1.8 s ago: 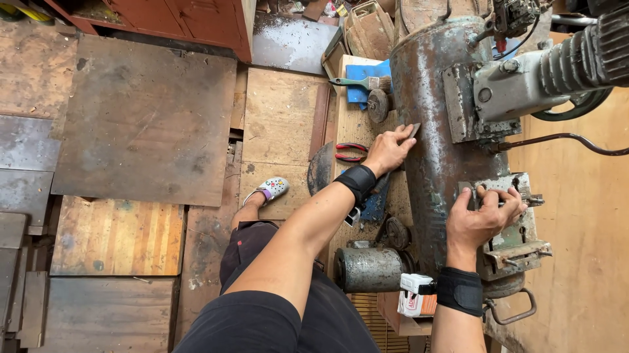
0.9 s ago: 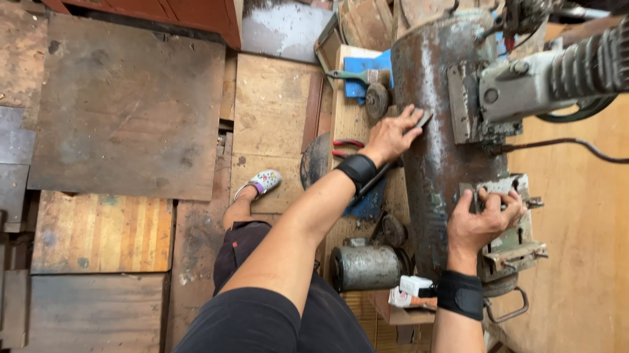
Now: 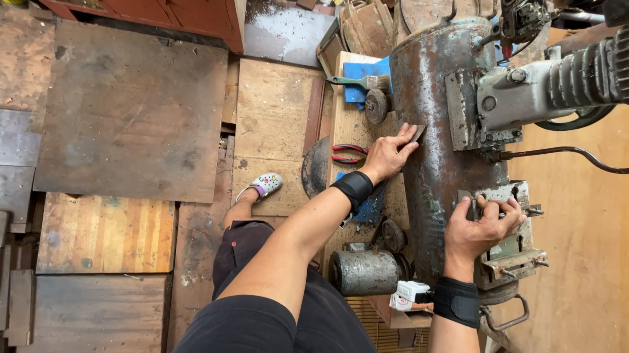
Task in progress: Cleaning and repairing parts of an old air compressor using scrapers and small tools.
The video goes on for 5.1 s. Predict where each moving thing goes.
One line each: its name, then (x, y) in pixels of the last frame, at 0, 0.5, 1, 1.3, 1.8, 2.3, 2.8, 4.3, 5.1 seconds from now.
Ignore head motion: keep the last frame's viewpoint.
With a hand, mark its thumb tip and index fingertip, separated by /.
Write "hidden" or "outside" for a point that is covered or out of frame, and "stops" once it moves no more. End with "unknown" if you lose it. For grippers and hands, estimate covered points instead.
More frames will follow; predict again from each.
metal putty scraper with dark handle: (415, 135) (408, 136) (406, 137) (401, 140) (400, 128) (402, 125) (401, 129) (409, 113) (404, 130)
left hand: (415, 145)/(415, 126) (409, 145)/(407, 130) (410, 146)/(407, 129) (406, 151)/(406, 134) (404, 137)/(401, 123) (408, 132)/(399, 117) (404, 137)/(400, 123) (413, 122)/(410, 111) (410, 142)/(409, 122)

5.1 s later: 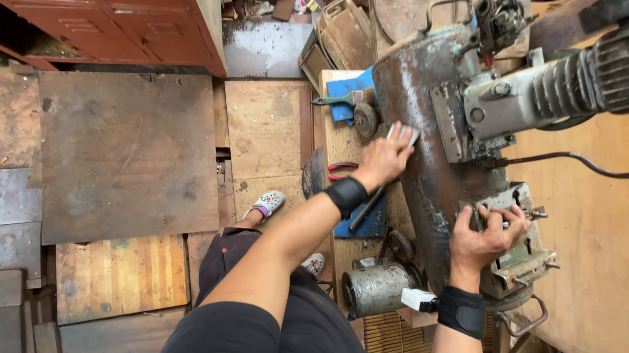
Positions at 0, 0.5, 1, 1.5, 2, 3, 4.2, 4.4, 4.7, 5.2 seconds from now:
metal putty scraper with dark handle: (406, 136) (417, 127) (420, 122) (417, 126) (416, 133) (375, 176) (318, 140) (298, 110) (320, 57) outside
left hand: (412, 149)/(411, 129) (419, 136)/(417, 120) (424, 130)/(419, 116) (421, 135)/(417, 119) (421, 143)/(419, 123) (375, 191)/(374, 161) (318, 156)/(323, 122) (301, 124)/(306, 89) (312, 79)/(323, 41) (347, 10)/outside
right hand: (470, 211)/(478, 215) (472, 210)/(480, 215) (471, 213)/(481, 219) (480, 213)/(483, 220) (483, 209)/(487, 215) (488, 154)/(500, 155) (443, 170)/(451, 174) (427, 148)/(433, 156) (430, 140)/(435, 154) (430, 108)/(429, 124)

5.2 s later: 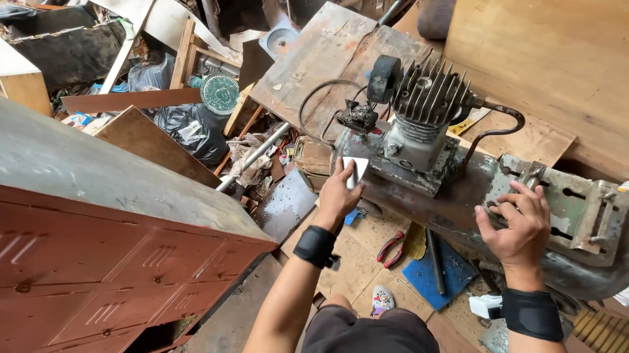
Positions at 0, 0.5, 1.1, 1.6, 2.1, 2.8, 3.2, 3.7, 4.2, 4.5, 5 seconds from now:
metal putty scraper with dark handle: (354, 173) (346, 165) (349, 174) (336, 167) (316, 168) (327, 161) (325, 164) (328, 153) (329, 162) (328, 145) (334, 152)
left hand: (361, 186)/(352, 160) (351, 181)/(349, 157) (340, 178)/(348, 165) (339, 180)/(341, 152) (316, 165)/(324, 143) (315, 169)/(326, 152) (313, 169)/(326, 149) (317, 175)/(326, 147) (312, 182)/(325, 149) (309, 175)/(321, 143) (316, 182)/(326, 145)
right hand: (481, 207)/(492, 217) (468, 202)/(475, 205) (351, 194)/(381, 183) (307, 198)/(341, 174) (311, 189)/(326, 168) (316, 186)/(338, 166) (312, 189)/(336, 171) (316, 176)/(340, 159) (315, 187)/(337, 169) (317, 176)/(338, 156) (321, 185)/(338, 162)

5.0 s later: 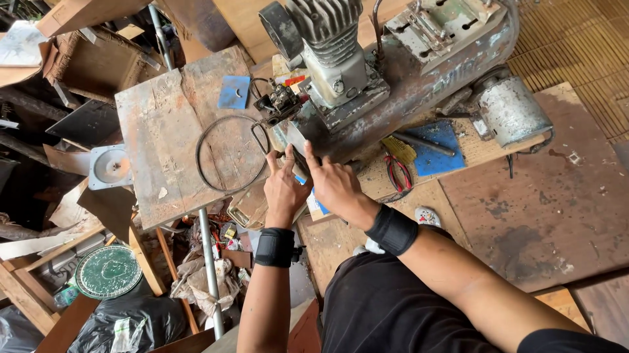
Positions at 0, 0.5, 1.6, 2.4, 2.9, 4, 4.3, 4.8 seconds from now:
metal putty scraper with dark handle: (298, 140) (301, 146) (317, 147) (296, 175) (297, 172) (298, 175) (330, 177) (401, 120)
left hand: (311, 178)/(284, 145) (302, 180)/(285, 147) (315, 171)/(299, 147) (279, 193)/(266, 172) (272, 96)/(261, 86) (268, 99)/(260, 99) (281, 93)/(269, 83) (297, 88)/(281, 90)
right hand: (317, 174)/(311, 143) (317, 178)/(313, 145) (332, 176)/(332, 144) (310, 198)/(310, 168) (313, 190)/(307, 162) (316, 192)/(308, 167) (347, 192)/(336, 174) (402, 143)/(407, 128)

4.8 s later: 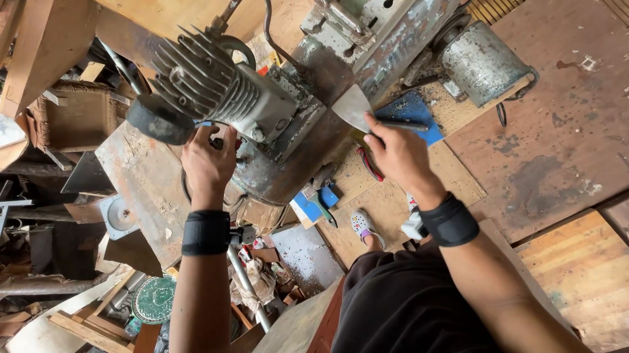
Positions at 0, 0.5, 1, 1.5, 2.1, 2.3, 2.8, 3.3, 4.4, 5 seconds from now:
metal putty scraper with dark handle: (358, 112) (348, 104) (340, 94) (337, 84) (332, 86) (334, 93) (340, 90) (343, 89) (374, 103) (426, 112)
left hand: (231, 129)/(218, 135) (234, 125)/(224, 134) (234, 127)/(220, 138) (232, 128)/(219, 139) (234, 129)/(221, 137) (232, 130)/(221, 135) (237, 135)/(227, 141) (236, 129)/(222, 138) (244, 125)/(230, 130) (254, 124)/(232, 120)
right hand: (368, 137)/(367, 117) (355, 127)/(356, 110) (353, 113)/(355, 109) (349, 103)/(357, 112) (340, 107)/(349, 118) (340, 114)/(348, 123) (352, 118)/(353, 111) (371, 105)/(358, 98) (397, 128)/(386, 109) (425, 141)/(426, 113)

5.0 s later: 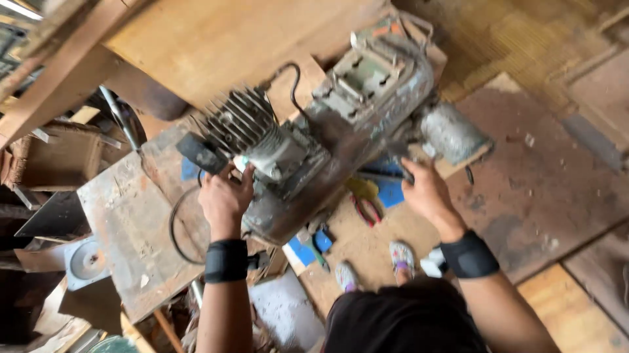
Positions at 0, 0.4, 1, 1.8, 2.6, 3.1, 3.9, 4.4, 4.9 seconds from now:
metal putty scraper with dark handle: (401, 162) (387, 143) (391, 152) (399, 135) (403, 120) (398, 121) (412, 111) (422, 129) (433, 130)
left hand: (253, 171)/(233, 168) (259, 166)/(233, 160) (261, 168)/(244, 167) (264, 162)/(242, 159) (261, 164)/(243, 160) (263, 162)/(239, 158) (240, 173)/(228, 173) (363, 159)/(349, 148) (421, 117)/(418, 72)
right hand: (402, 186)/(400, 163) (385, 175)/(383, 145) (386, 175)/(392, 137) (397, 158)/(390, 130) (393, 130)/(391, 128) (393, 132)/(390, 119) (408, 115)/(405, 108) (416, 134)/(412, 132) (436, 122)/(430, 121)

